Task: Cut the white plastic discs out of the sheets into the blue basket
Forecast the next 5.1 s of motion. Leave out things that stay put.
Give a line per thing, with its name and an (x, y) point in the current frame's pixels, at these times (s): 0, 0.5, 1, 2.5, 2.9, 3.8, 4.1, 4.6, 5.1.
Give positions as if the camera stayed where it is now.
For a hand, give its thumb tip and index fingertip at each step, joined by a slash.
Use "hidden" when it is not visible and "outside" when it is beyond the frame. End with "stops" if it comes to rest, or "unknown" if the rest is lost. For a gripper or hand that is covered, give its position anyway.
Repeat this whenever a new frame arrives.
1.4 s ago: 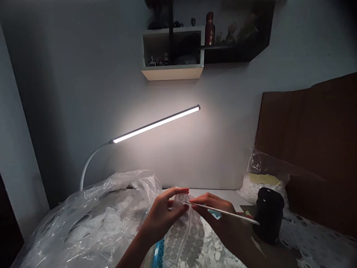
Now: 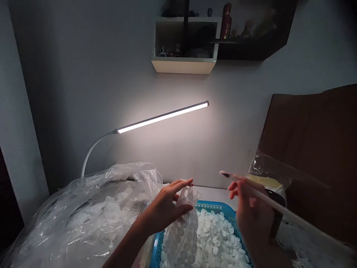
white-handled craft knife: (273, 203) (235, 200) (231, 207) (269, 189) (245, 189) (218, 219) (242, 221) (255, 212) (254, 209)
translucent sheet of white plastic discs: (182, 232) (179, 217) (183, 225) (179, 223) (182, 215) (189, 229) (185, 223) (185, 225) (185, 227)
left hand: (193, 208)/(196, 181) (190, 195)/(190, 172) (194, 198)/(194, 176) (188, 196)/(189, 174) (189, 195)/(188, 172) (199, 208)/(200, 180) (195, 204)/(196, 176) (195, 205)/(200, 177) (194, 207)/(201, 181)
right hand: (240, 187)/(232, 181) (209, 192)/(203, 190) (203, 198)/(196, 194) (236, 178)/(230, 175) (219, 185)/(212, 184) (198, 205)/(190, 202) (213, 197)/(205, 188) (222, 191)/(216, 183) (225, 188)/(219, 182)

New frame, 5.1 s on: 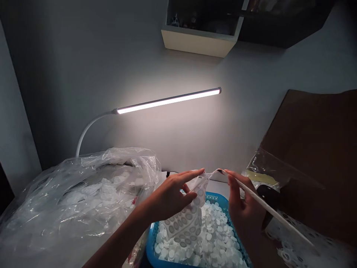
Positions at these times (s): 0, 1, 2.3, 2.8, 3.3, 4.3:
white-handled craft knife: (262, 203) (258, 207) (275, 193) (300, 180) (252, 176) (230, 180)
translucent sheet of white plastic discs: (186, 214) (191, 206) (189, 213) (171, 190) (178, 184) (176, 199)
left hand: (196, 196)/(206, 170) (197, 185)/(201, 162) (189, 184)/(200, 159) (170, 164)/(180, 147) (175, 169)/(186, 154) (177, 173)/(188, 157)
right hand: (231, 179)/(225, 172) (217, 189)/(210, 182) (246, 174)/(241, 174) (263, 167)/(254, 166) (230, 173)/(222, 176) (213, 182)/(209, 182)

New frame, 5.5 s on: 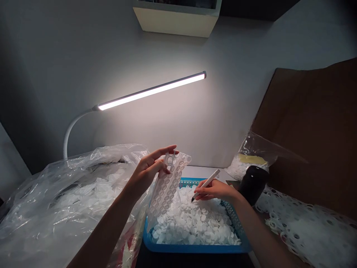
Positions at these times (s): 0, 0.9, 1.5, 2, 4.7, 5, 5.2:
white-handled craft knife: (206, 184) (205, 180) (206, 173) (203, 178) (204, 207) (235, 190) (254, 187)
translucent sheet of white plastic discs: (166, 189) (170, 190) (176, 195) (174, 213) stops
left hand: (166, 165)/(176, 148) (172, 168)/(181, 150) (181, 165)/(183, 158) (180, 170)/(172, 150) unknown
right hand: (195, 190)/(192, 191) (199, 170)/(197, 188) (198, 170)/(195, 176) (196, 175)/(185, 177) (205, 175)/(192, 205) (224, 162)/(230, 194) (240, 159)/(259, 188)

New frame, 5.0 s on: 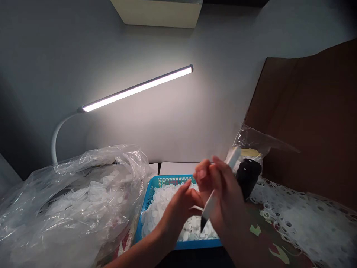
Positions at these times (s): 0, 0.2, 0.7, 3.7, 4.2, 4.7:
white-handled craft knife: (220, 188) (239, 183) (217, 184) hidden outside (197, 196)
right hand: (210, 159)/(214, 191) (226, 155)/(244, 184) (206, 166)/(223, 185) outside outside/(244, 264) (187, 204)/(199, 207)

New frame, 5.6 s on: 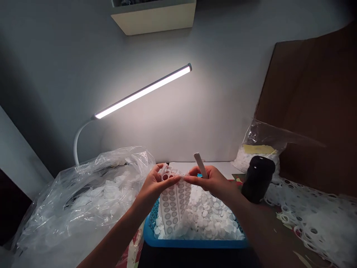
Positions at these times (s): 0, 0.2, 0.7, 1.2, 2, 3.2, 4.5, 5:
white-handled craft knife: (201, 167) (200, 167) (192, 175) (229, 164) (227, 181) (235, 174) (203, 200) (231, 173)
translucent sheet of white plastic discs: (175, 203) (175, 202) (177, 204) (172, 201) (175, 202) (183, 201) (171, 201) (169, 202)
left hand: (180, 176)/(173, 168) (182, 178)/(172, 168) (184, 179)/(173, 174) (178, 173)/(168, 166) (184, 182)/(172, 167) (189, 190)/(179, 167) (179, 179)/(169, 159) (180, 184)/(172, 161)
right hand: (185, 177)/(188, 183) (184, 179)/(189, 183) (185, 181)/(188, 183) (222, 146)/(205, 168) (192, 173)/(202, 186) (203, 166)/(213, 185) (184, 184)/(174, 181) (209, 158)/(200, 156)

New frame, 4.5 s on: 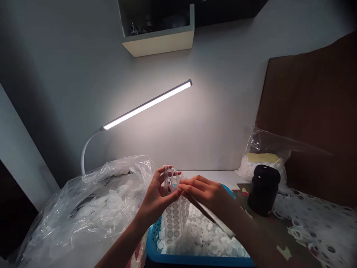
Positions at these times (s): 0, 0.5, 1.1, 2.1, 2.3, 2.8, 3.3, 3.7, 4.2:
white-handled craft knife: (206, 211) (234, 183) (219, 178) (209, 173) (207, 174) (219, 182) (209, 198) (205, 204) (208, 204)
translucent sheet of white plastic discs: (175, 211) (174, 212) (175, 206) (188, 209) (185, 209) (187, 224) (188, 225) stops
left hand: (183, 189)/(173, 169) (183, 194)/(175, 170) (183, 187)/(176, 173) (176, 178)/(178, 174) (179, 185)/(184, 176) (190, 205)/(194, 195) (186, 211)/(190, 201) stops
right hand: (187, 194)/(177, 191) (211, 167)/(203, 166) (200, 182)/(199, 190) (200, 170)/(190, 177) (200, 171)/(189, 176) (205, 182)/(202, 187) (196, 195)/(192, 199) (193, 202)/(188, 203) (194, 201)/(190, 201)

